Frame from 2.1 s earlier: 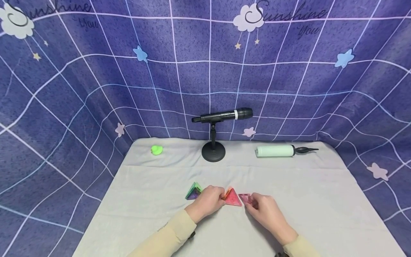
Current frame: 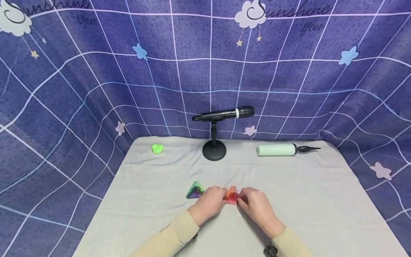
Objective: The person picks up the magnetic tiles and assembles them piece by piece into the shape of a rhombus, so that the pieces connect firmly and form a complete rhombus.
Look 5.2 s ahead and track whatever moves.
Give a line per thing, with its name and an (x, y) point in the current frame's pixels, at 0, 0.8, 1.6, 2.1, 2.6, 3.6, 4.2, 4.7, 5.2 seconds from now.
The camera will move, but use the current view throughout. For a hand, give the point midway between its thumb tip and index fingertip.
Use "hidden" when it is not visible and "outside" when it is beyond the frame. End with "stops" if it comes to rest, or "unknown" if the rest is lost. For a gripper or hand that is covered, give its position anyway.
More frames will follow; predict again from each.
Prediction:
green and purple magnetic tile pyramid: (195, 190) (195, 190) (195, 190) (196, 191) (200, 192) (206, 194) (212, 195) (217, 195) (221, 195)
left hand: (220, 201) (216, 200) (186, 178) (189, 183) (193, 188) (200, 193) (207, 193) (211, 193) (215, 192)
right hand: (235, 200) (238, 196) (234, 188) (229, 189) (234, 192) (236, 196) (233, 195) stops

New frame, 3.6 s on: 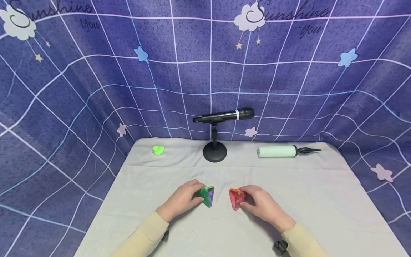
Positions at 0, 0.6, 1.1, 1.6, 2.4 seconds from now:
green and purple magnetic tile pyramid: (207, 196) (213, 196) (217, 196) (221, 196) (221, 196)
left hand: (201, 194) (207, 195) (211, 194) (215, 194) (216, 194)

